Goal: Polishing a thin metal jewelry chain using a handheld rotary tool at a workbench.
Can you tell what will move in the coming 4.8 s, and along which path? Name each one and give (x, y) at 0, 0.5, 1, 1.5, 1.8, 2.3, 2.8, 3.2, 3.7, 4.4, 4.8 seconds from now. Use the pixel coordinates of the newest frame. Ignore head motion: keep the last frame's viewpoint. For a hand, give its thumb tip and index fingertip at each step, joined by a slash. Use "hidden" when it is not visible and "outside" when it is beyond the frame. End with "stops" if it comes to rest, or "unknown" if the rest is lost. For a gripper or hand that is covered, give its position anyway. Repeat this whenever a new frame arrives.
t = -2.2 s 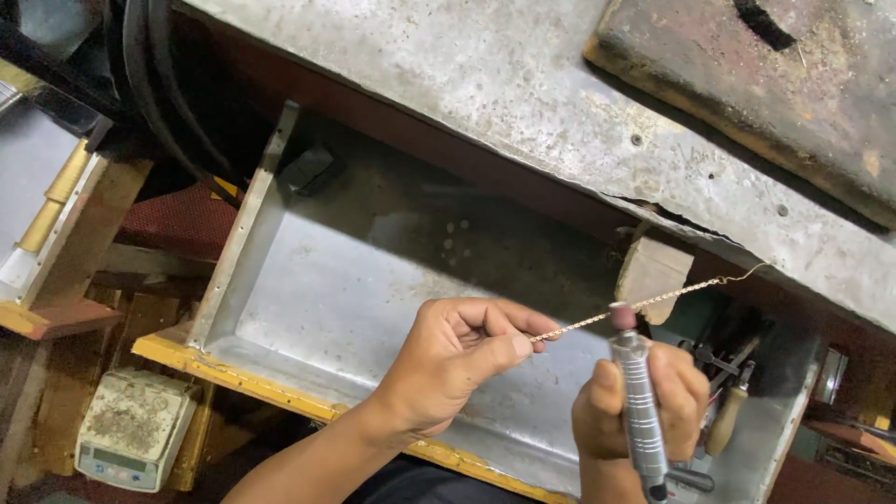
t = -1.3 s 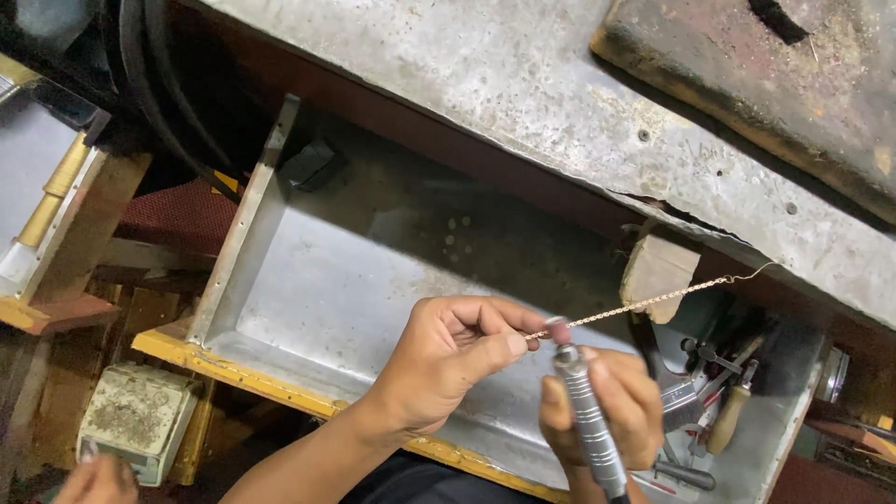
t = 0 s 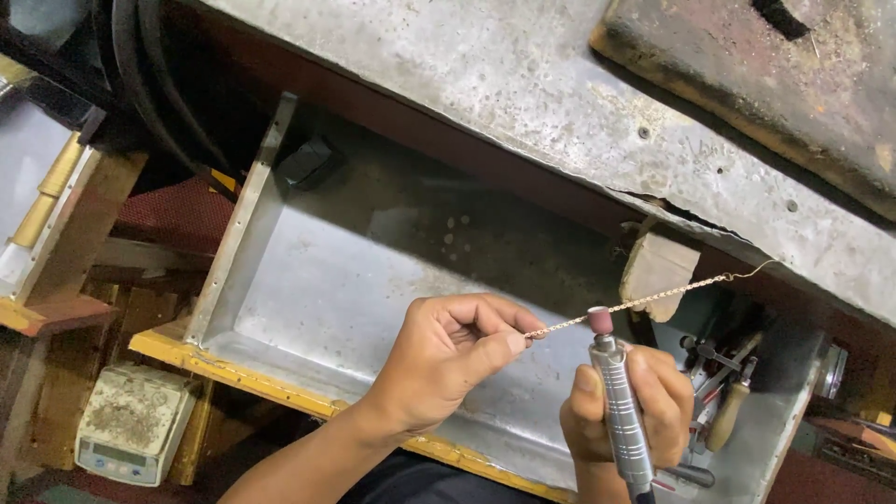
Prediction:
silver rotary tool handpiece: (622, 413) (621, 408) (579, 429) (562, 427) (600, 416) (590, 418) (599, 429) (566, 423) (567, 420) (576, 419) (580, 412)
left hand: (521, 338)/(510, 360) (522, 340)/(512, 359) (515, 343)/(502, 365) (516, 341)/(504, 364) (515, 344)/(504, 365) (513, 343)/(505, 363) (507, 343)/(498, 361) (506, 340)/(496, 361) (506, 338)/(492, 361) (502, 340)/(492, 360) (498, 342)/(491, 358)
right hand: (587, 372)/(627, 363) (587, 376)/(628, 364) (549, 388)/(585, 377) (532, 389)/(568, 376) (563, 380)/(601, 370) (553, 387)/(590, 373) (569, 398)/(610, 385) (532, 389)/(571, 376) (534, 389)/(572, 374) (544, 382)/(582, 369) (545, 382)/(584, 368)

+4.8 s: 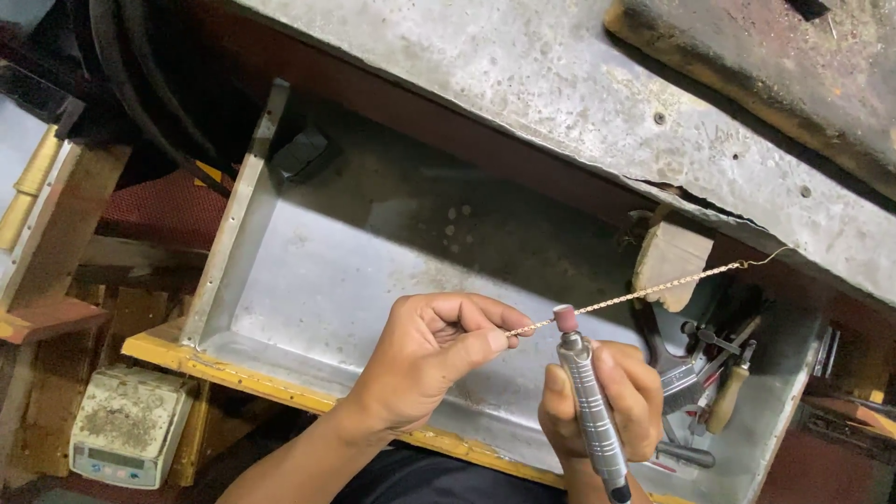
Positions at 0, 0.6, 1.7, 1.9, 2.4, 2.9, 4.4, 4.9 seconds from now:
silver rotary tool handpiece: (591, 405) (577, 411) (568, 408) (557, 415) (558, 413) (571, 414) (568, 412) (581, 412)
right hand: (554, 375)/(593, 360) (546, 377)/(583, 363) (533, 379)/(570, 365) (526, 382)/(562, 366) (524, 385)/(561, 368) (535, 387)/(577, 371) (531, 383)/(571, 368) (545, 381)/(586, 368)

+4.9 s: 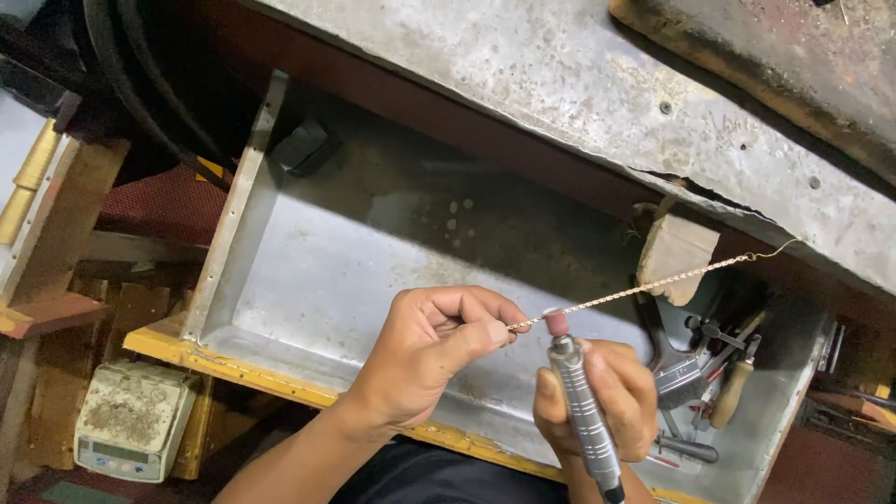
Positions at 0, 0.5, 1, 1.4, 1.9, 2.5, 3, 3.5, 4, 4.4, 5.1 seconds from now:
silver rotary tool handpiece: (584, 407) (572, 411) (612, 397) (574, 408) (575, 407) (566, 412) (567, 412) (627, 393) (575, 407) (564, 410) (628, 397)
left hand: (506, 328)/(503, 347) (506, 329)/(498, 351) (505, 330)/(502, 350) (507, 333)/(499, 352) (507, 330)/(500, 350) (508, 329)/(504, 350) (507, 329)/(502, 350) (501, 334)/(498, 354) (497, 336)/(490, 353) stops
right hand: (548, 376)/(589, 363) (537, 378)/(578, 364) (577, 363)/(621, 350) (537, 379)/(576, 363) (539, 377)/(578, 364) (531, 384)/(570, 367) (532, 382)/(572, 366) (596, 356)/(640, 345) (534, 373)/(573, 360) (525, 377)/(565, 360) (590, 359)/(634, 348)

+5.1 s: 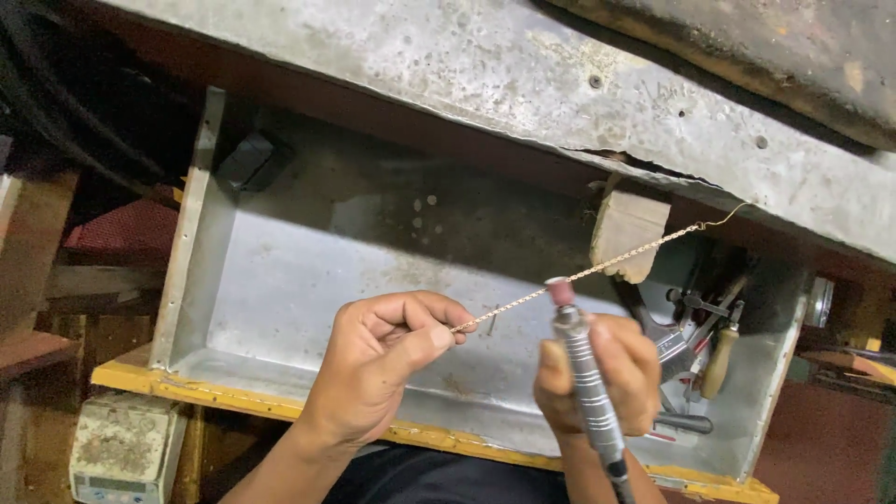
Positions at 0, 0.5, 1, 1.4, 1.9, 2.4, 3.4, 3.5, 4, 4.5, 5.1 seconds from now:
silver rotary tool handpiece: (589, 384) (570, 402) (531, 419) (550, 406) (536, 413) (512, 422) (529, 409) (557, 393) (519, 410) (519, 411) (512, 412)
thin gold chain: (580, 274) (570, 282) (573, 288) (573, 290) (574, 288) (574, 286) (569, 284) stops
left hand: (449, 333)/(439, 358) (447, 338)/(436, 367) (448, 344)/(437, 373) (450, 346)/(439, 376) (447, 347)/(436, 376) (446, 342)/(439, 372) (445, 338)/(434, 370) (444, 339)/(433, 370) (440, 339)/(430, 371) stops
right hand: (550, 349)/(592, 334) (530, 371)/(570, 354) (491, 389)/(532, 365) (512, 375)/(553, 356) (496, 384)/(536, 364) (476, 396)/(512, 369) (490, 372)/(525, 356) (519, 355)/(554, 342) (479, 384)/(515, 359) (481, 381)/(514, 360) (477, 376)/(508, 359)

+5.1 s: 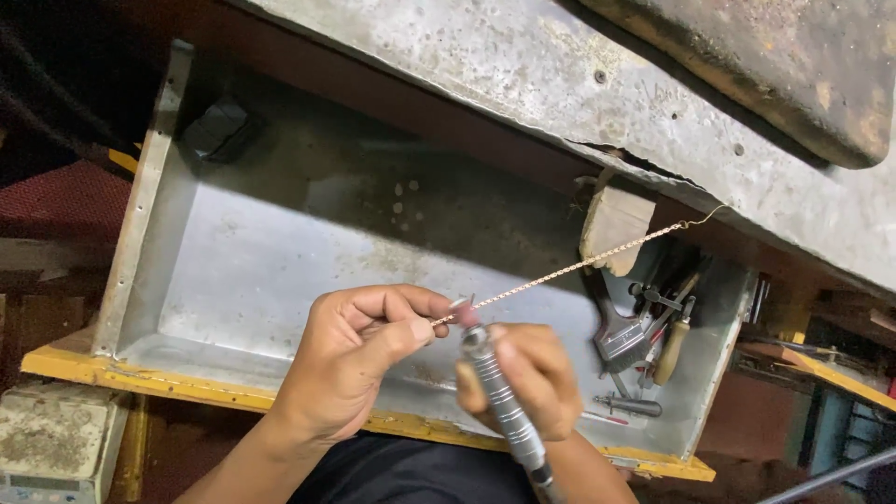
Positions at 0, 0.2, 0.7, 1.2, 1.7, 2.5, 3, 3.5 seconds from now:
silver rotary tool handpiece: (503, 399) (512, 392) (536, 380) (638, 439) (520, 474) (577, 446) (525, 419) (522, 415)
thin gold chain: (560, 273) (559, 273) (560, 273) (563, 277) (565, 291) (554, 293) stops
left hand: (429, 326)/(419, 354) (428, 327)/(421, 352) (431, 328)/(421, 356) (431, 332)/(422, 363) (430, 348)/(423, 379) (412, 360)/(402, 389) (411, 354)/(402, 384) (414, 352)/(399, 383)
right hand: (466, 364)/(502, 346) (477, 350)/(510, 338) (504, 344)/(540, 329) (608, 420)/(644, 402) (481, 440)/(487, 421) (537, 432)/(560, 392) (488, 399)/(523, 366) (485, 392)/(519, 361)

